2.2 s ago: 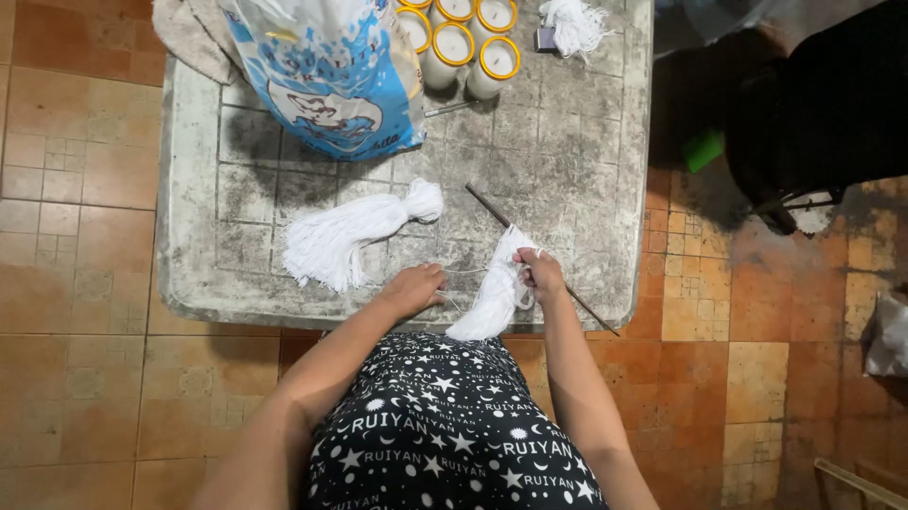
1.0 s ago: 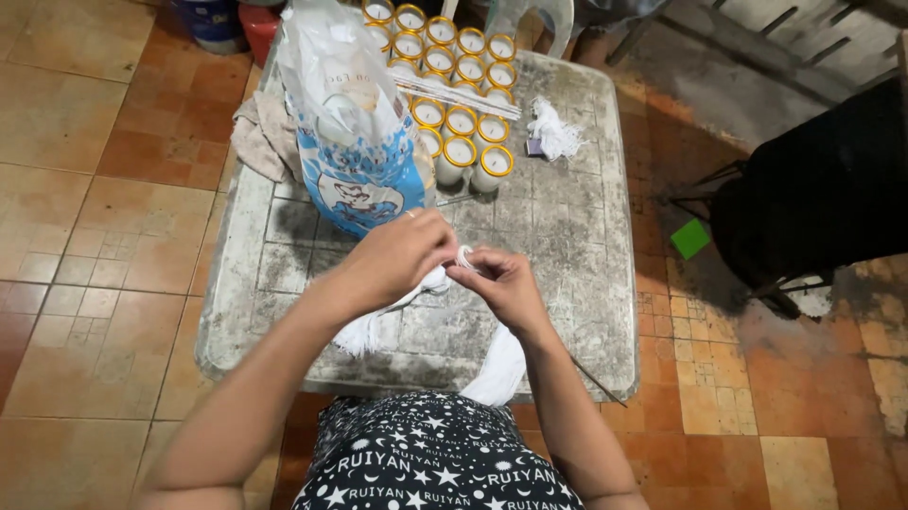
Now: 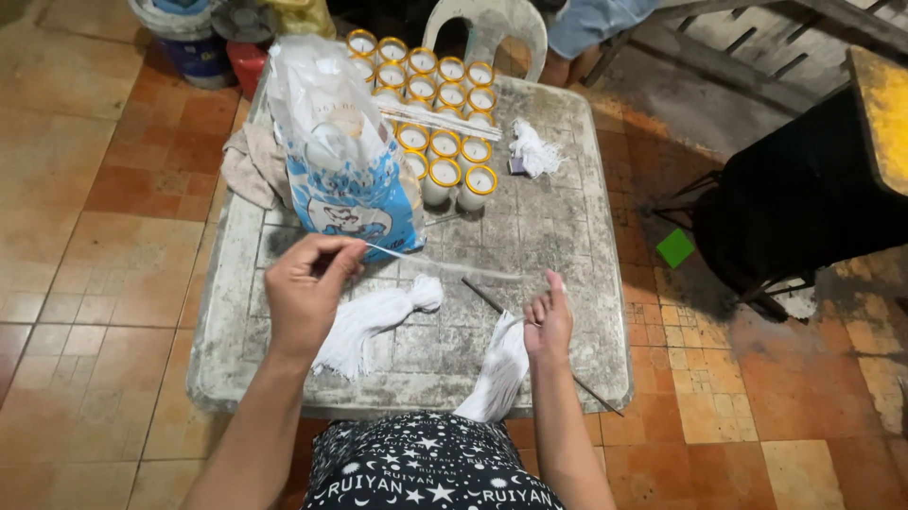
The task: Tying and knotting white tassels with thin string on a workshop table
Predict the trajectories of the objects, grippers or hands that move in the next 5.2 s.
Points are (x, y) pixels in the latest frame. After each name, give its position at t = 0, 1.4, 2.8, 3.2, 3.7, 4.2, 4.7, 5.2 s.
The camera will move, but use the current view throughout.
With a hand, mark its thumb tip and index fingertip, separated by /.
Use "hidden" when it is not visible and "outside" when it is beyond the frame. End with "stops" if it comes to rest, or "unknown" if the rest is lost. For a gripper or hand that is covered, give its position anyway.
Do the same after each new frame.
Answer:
bunch of thin white strings: (475, 271) (469, 303) (485, 305) (477, 308) (493, 295) (467, 304) (458, 309) (444, 334)
left hand: (361, 244)/(359, 246) (462, 300)/(469, 290) (471, 306)/(467, 306) (449, 292)/(449, 301) (449, 297)/(447, 302) (447, 307)/(442, 303) (448, 324)/(452, 336) (385, 371)/(379, 376)
right hand: (555, 277)/(547, 276) (473, 304)/(475, 296) (484, 298)/(477, 309) (473, 305)/(469, 314) (469, 300)/(459, 290) (456, 307)/(452, 322) (476, 288)/(447, 276) (507, 280)/(490, 282)

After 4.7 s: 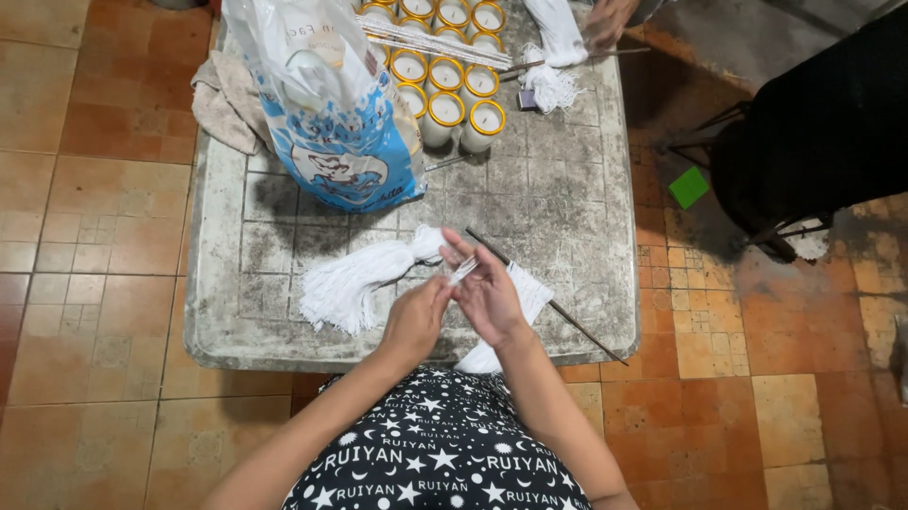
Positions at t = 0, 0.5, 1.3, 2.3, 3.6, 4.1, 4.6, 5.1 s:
bunch of thin white strings: (461, 272) (446, 291) (438, 249) (472, 252) (519, 218) (535, 213) (528, 288) (452, 284)
left hand: (449, 289)/(455, 300) (385, 328)/(379, 333) (409, 234)/(405, 239) (406, 259)/(415, 252) (477, 215)/(474, 221) (443, 228)/(447, 249) (400, 290)/(404, 299) (417, 298)/(415, 292)
right hand: (481, 249)/(448, 235) (514, 234)/(496, 237) (427, 249)/(422, 243) (456, 238)/(454, 240) (472, 234)/(481, 227) (532, 205)/(528, 212) (547, 268)/(549, 271) (434, 287)/(435, 282)

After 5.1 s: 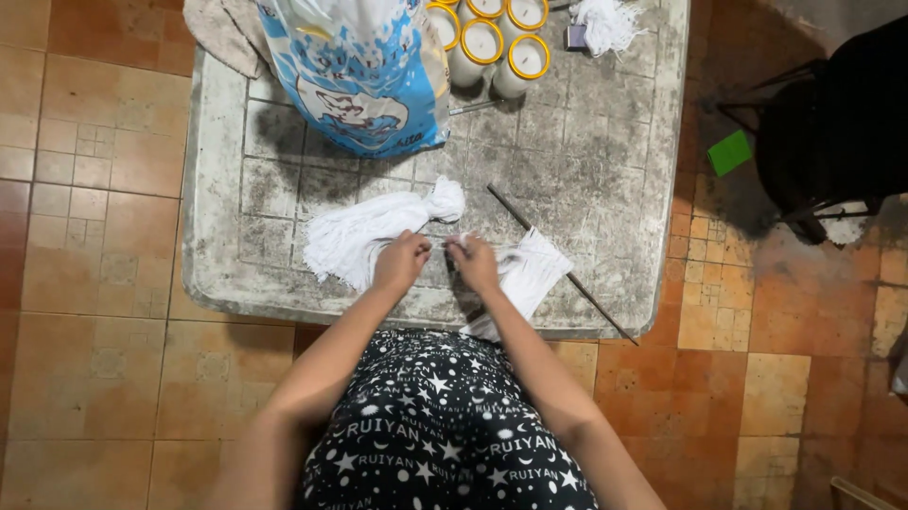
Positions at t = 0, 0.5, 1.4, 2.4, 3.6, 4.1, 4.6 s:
bunch of thin white strings: (468, 245) (468, 242) (467, 241) (526, 206) (576, 189) (697, 240) (467, 190)
left hand: (429, 256)/(428, 250) (408, 259)/(400, 260) (419, 257)/(413, 243) (450, 185)/(463, 167) (471, 226)/(495, 237) (425, 184)/(435, 180) (442, 204)/(449, 198)
right hand: (449, 247)/(449, 241) (454, 246)/(451, 242) (453, 247)/(450, 242) (488, 205)/(488, 201) (578, 176)/(583, 173) (691, 205)/(678, 207) (445, 205)/(453, 190)

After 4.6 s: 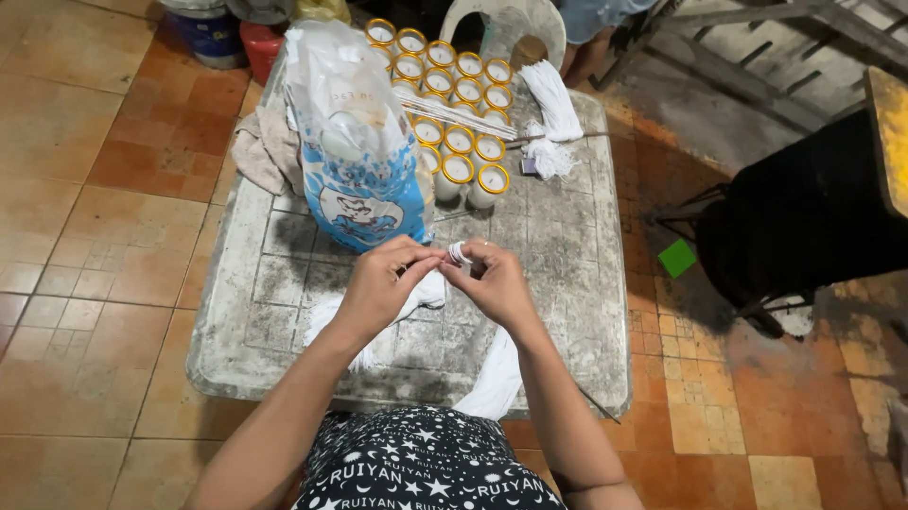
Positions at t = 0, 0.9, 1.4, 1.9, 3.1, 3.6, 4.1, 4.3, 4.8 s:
bunch of thin white strings: (457, 254) (458, 259) (482, 255) (486, 263) (469, 271) (491, 272) (487, 268) (468, 272) (484, 277)
left hand: (440, 259)/(445, 255) (444, 258)/(445, 246) (460, 272)/(454, 273) (457, 259)/(453, 261) (456, 263)/(455, 264) (438, 248)/(443, 256) (447, 275)/(442, 275) (454, 270)/(454, 267) (474, 294)/(472, 304)
right hand: (440, 269)/(446, 258) (445, 259)/(451, 258) (454, 259)/(464, 256) (462, 271)/(468, 270) (476, 265)/(468, 277) (470, 272)/(470, 267) (465, 277)/(468, 280) (458, 283)/(447, 290) (515, 249)/(464, 240)

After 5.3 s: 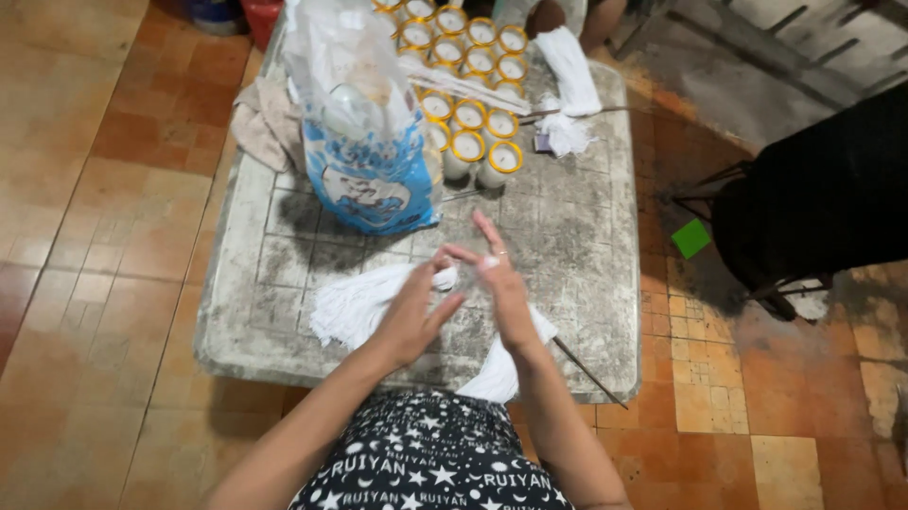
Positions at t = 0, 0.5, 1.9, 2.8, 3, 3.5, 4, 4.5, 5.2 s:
bunch of thin white strings: (484, 265) (474, 297) (476, 268) (533, 233) (523, 213) (616, 243) (519, 251) (486, 322) (505, 286)
left hand: (463, 298)/(452, 272) (406, 330)/(409, 330) (413, 293)/(421, 280) (421, 284)/(429, 282) (453, 203)/(477, 190) (420, 222)/(436, 223) (458, 262)/(478, 282) (451, 230)/(465, 244) (473, 297)/(467, 306)
right hand: (478, 257)/(450, 231) (544, 246)/(526, 244) (470, 280)/(474, 268) (505, 242)/(500, 245) (482, 230)/(484, 225) (610, 211)/(613, 197) (474, 252)/(484, 239) (448, 338)/(457, 327) (473, 283)/(470, 278)

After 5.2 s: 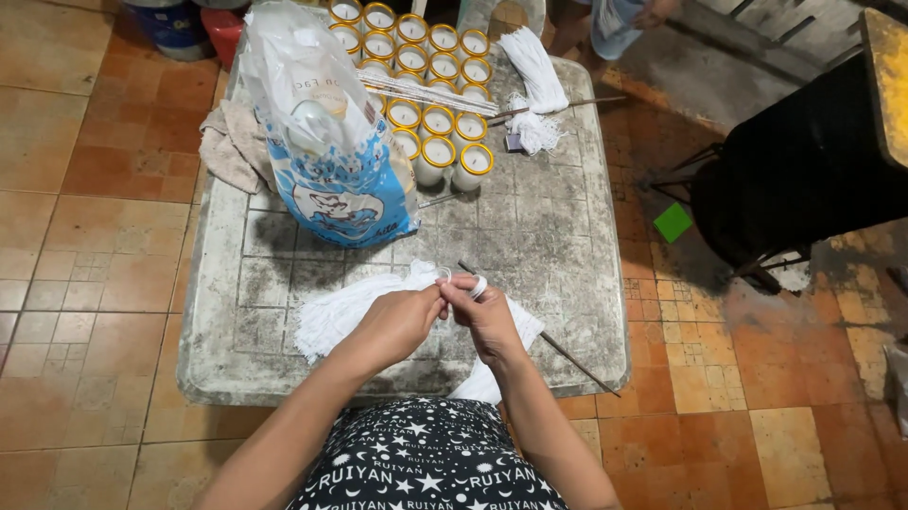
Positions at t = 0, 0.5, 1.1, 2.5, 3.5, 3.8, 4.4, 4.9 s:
bunch of thin white strings: (475, 288) (495, 271) (496, 276) (599, 279) (508, 323) (545, 317) (600, 324) (503, 286)
left hand: (442, 302)/(439, 311) (431, 323)/(425, 343) (468, 287)/(465, 279) (373, 250)/(380, 250) (393, 309)/(393, 306) (396, 307)/(394, 309) (358, 279)/(355, 277) (471, 291)/(464, 274)
right hand: (444, 287)/(442, 283) (472, 263)/(469, 256) (475, 269)/(468, 264) (592, 256)/(595, 258) (498, 300)/(506, 294) (514, 313)/(525, 303) (596, 309)/(597, 305) (479, 290)/(477, 282)

